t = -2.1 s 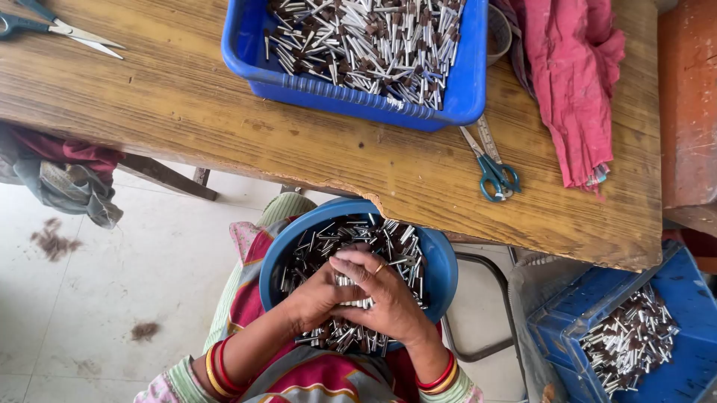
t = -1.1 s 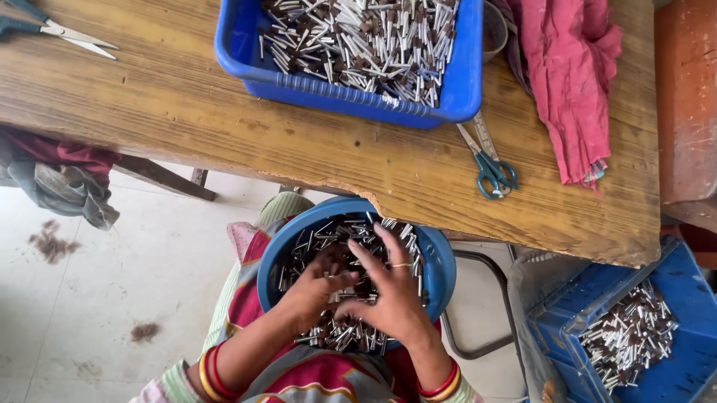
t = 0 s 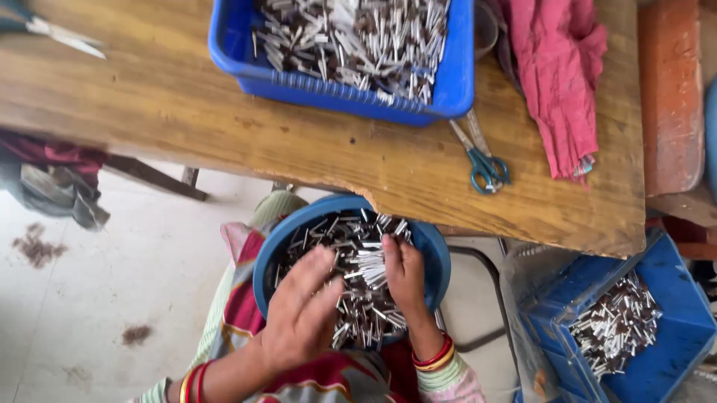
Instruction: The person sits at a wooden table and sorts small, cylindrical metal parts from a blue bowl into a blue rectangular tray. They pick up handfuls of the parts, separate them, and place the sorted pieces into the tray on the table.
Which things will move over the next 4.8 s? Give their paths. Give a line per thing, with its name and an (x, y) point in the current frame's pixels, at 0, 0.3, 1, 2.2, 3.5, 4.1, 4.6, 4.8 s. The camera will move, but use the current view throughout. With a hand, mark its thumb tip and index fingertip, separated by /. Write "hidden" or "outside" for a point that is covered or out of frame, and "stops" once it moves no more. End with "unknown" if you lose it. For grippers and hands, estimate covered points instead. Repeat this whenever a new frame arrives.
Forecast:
flat metal comb: hidden hidden hidden (350, 239) (379, 257) (368, 247) (364, 248) (362, 241)
bunch of metal ferrules with brown bristles: (374, 266) (358, 299) (325, 274) (328, 293) (338, 307) (328, 274) (324, 272) (321, 269)
left hand: (329, 298)/(338, 280) (361, 324)/(369, 252) (344, 260)/(339, 240) (344, 285)/(350, 274) (352, 300)/(361, 274) (336, 273)/(342, 245) (339, 274)/(341, 239) (335, 269)/(337, 232)
right hand: (386, 239)/(385, 253) (347, 296)/(351, 296) (359, 279)/(365, 239) (359, 251)/(362, 230) (325, 320)/(317, 268) (380, 262)/(381, 248) (368, 270)/(367, 237) (367, 267)/(362, 241)

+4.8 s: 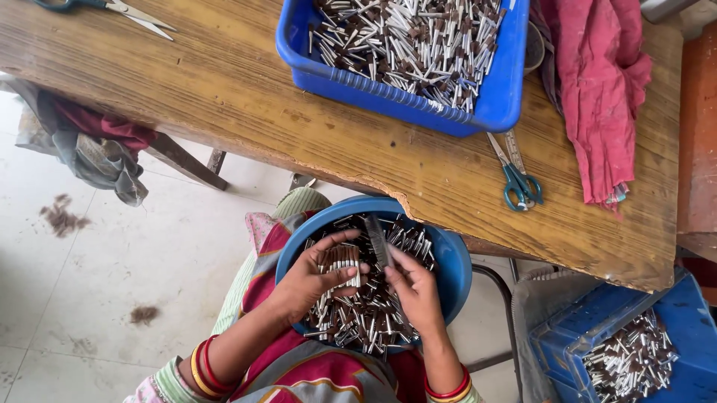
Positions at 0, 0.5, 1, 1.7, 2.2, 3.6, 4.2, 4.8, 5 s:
flat metal comb: (380, 246) (371, 260) (373, 267) (395, 266) (411, 265) (368, 286) (376, 266) (378, 263) (383, 268)
bunch of metal ferrules with brown bristles: (339, 269) (355, 278) (360, 279) (370, 293) (365, 288) (352, 274) (361, 279) (364, 289) (364, 285)
left hand: (354, 270)/(358, 234) (368, 294)/(357, 222) (365, 300)/(357, 222) (384, 305)/(386, 262) (371, 285)/(370, 260) (363, 290)/(344, 223) (374, 299)/(358, 225) (372, 302)/(367, 224) (358, 301)/(360, 221)
right hand: (382, 272)/(380, 246) (392, 267)/(382, 263) (392, 274)/(384, 270) (383, 271)/(373, 262) (344, 320)/(373, 251) (397, 283)/(392, 280) (401, 273)/(394, 270) (404, 270)/(396, 261) (410, 274)/(403, 271)

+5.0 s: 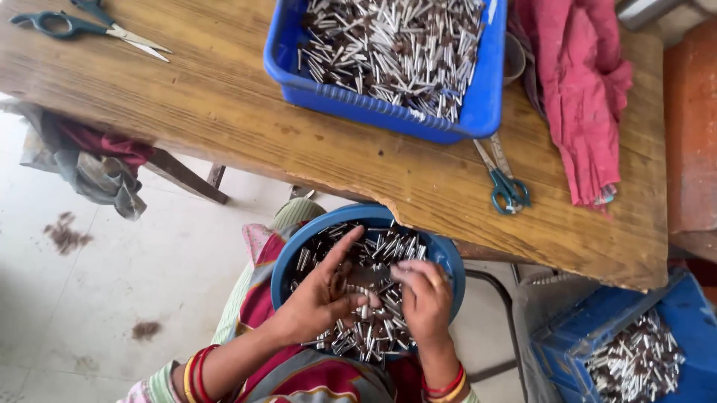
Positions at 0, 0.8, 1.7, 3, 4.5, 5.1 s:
flat metal comb: (376, 274) (368, 291) (384, 280) (362, 275) (374, 292) (368, 300)
bunch of metal ferrules with brown bristles: (357, 291) (345, 278) (354, 314) (351, 290) (350, 281) (348, 282)
left hand: (351, 307)/(352, 228) (357, 296)/(353, 240) (359, 298)/(366, 285) (360, 308)/(352, 237) (372, 300)/(353, 230) (364, 297)/(348, 228)
right hand: (403, 279)/(396, 275) (399, 287)/(391, 284) (329, 336)/(352, 267) (389, 279)/(372, 266) (386, 279)/(379, 274) (388, 279)/(383, 272)

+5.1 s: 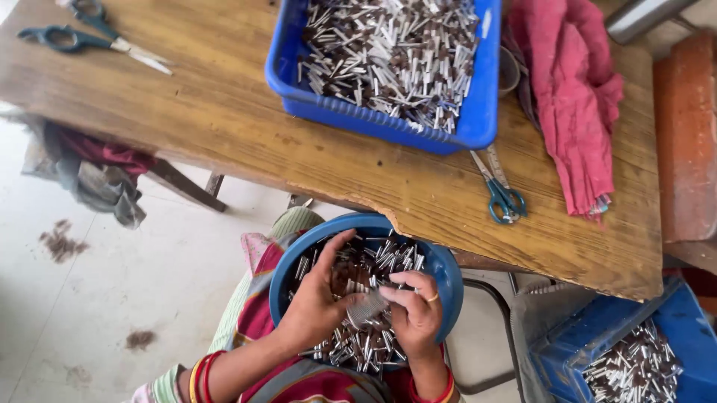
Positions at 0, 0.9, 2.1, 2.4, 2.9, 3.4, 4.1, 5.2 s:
flat metal comb: (371, 303) hidden (372, 282) (365, 297) (369, 290) hidden hidden (371, 259)
bunch of metal ferrules with brown bristles: (351, 284) (364, 311) (342, 284) (343, 287) (352, 293) (362, 291) (359, 298) (337, 299)
left hand: (367, 299)/(351, 231) (381, 292)/(376, 281) (352, 289)/(350, 249) (361, 305)/(346, 235) (372, 311)/(360, 236) (378, 307)/(362, 231) (370, 296)/(373, 279) (349, 288)/(351, 258)
right hand: (390, 282)/(386, 275) (365, 311)/(359, 282) (390, 288)/(390, 281) (382, 293)/(382, 292) (382, 285)/(383, 281) (383, 277)/(380, 271) (360, 306)/(360, 274) (386, 275)/(384, 265)

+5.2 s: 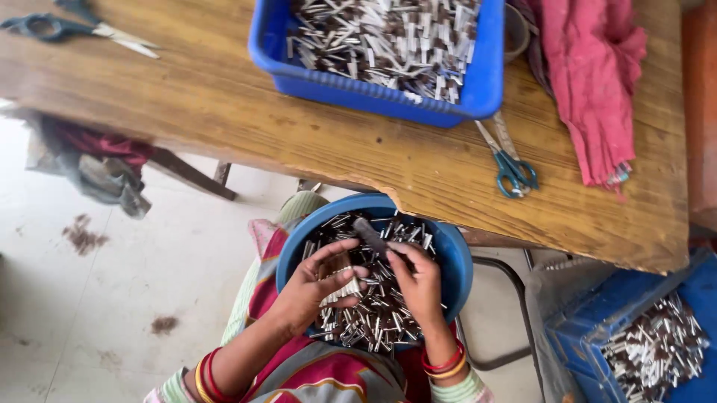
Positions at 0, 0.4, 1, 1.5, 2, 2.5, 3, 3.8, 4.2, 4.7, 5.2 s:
flat metal comb: (375, 240) (361, 276) (355, 280) (371, 288) (377, 261) hidden hidden (391, 218) (357, 227) (379, 235) (379, 235)
bunch of metal ferrules with brown bristles: (338, 281) (336, 280) (346, 275) (348, 271) (364, 278) (424, 317) (700, 360) hidden hidden hidden hidden
left hand: (352, 270)/(354, 239) (363, 295)/(348, 223) (368, 290)/(349, 218) (374, 289)/(363, 216) (381, 294)/(364, 215) (415, 328)/(436, 307) (580, 400)/(617, 341) (338, 241)/(344, 223) (367, 275)/(359, 244) (370, 275)/(372, 263) (362, 260)/(367, 256)
right hand: (391, 255)/(388, 245) (382, 275)/(379, 273) (388, 269)/(380, 266) (392, 274)/(387, 272) (385, 262)/(378, 256) (362, 292)/(362, 260) (401, 256)/(404, 241) (387, 223)/(389, 208) (349, 270)/(354, 237) (342, 302)/(350, 242) (359, 277)/(367, 237)

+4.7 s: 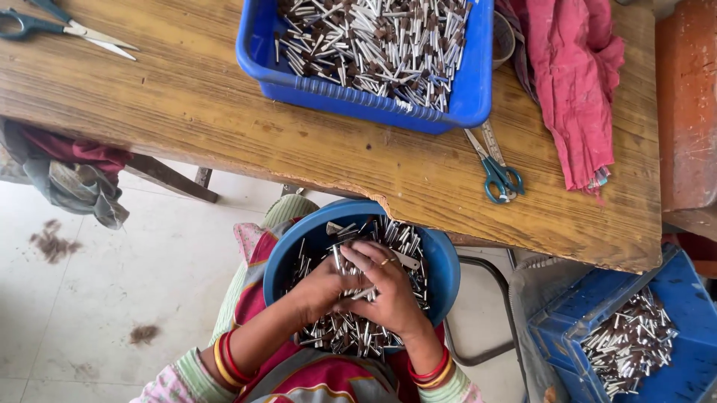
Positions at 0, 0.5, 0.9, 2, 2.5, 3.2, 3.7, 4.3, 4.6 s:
bunch of metal ferrules with brown bristles: (352, 275) (350, 275) (346, 283) (359, 275) (351, 284) (386, 261) (356, 314) (324, 256) (345, 297)
left hand: (366, 281)/(367, 268) (357, 266)/(362, 261) (364, 268)/(360, 239) (360, 280)/(356, 224) (364, 294)/(372, 261) (353, 295)/(376, 271) (365, 339)/(383, 256) (344, 257)/(339, 236) (356, 295)/(361, 268)
right hand: (340, 309)/(347, 250) (356, 283)/(364, 243) (339, 305)/(340, 253) (351, 287)/(348, 257) (337, 307)/(339, 249) (402, 241)/(399, 259) (356, 293)/(361, 294) (368, 268)/(381, 227) (347, 292)/(351, 256)

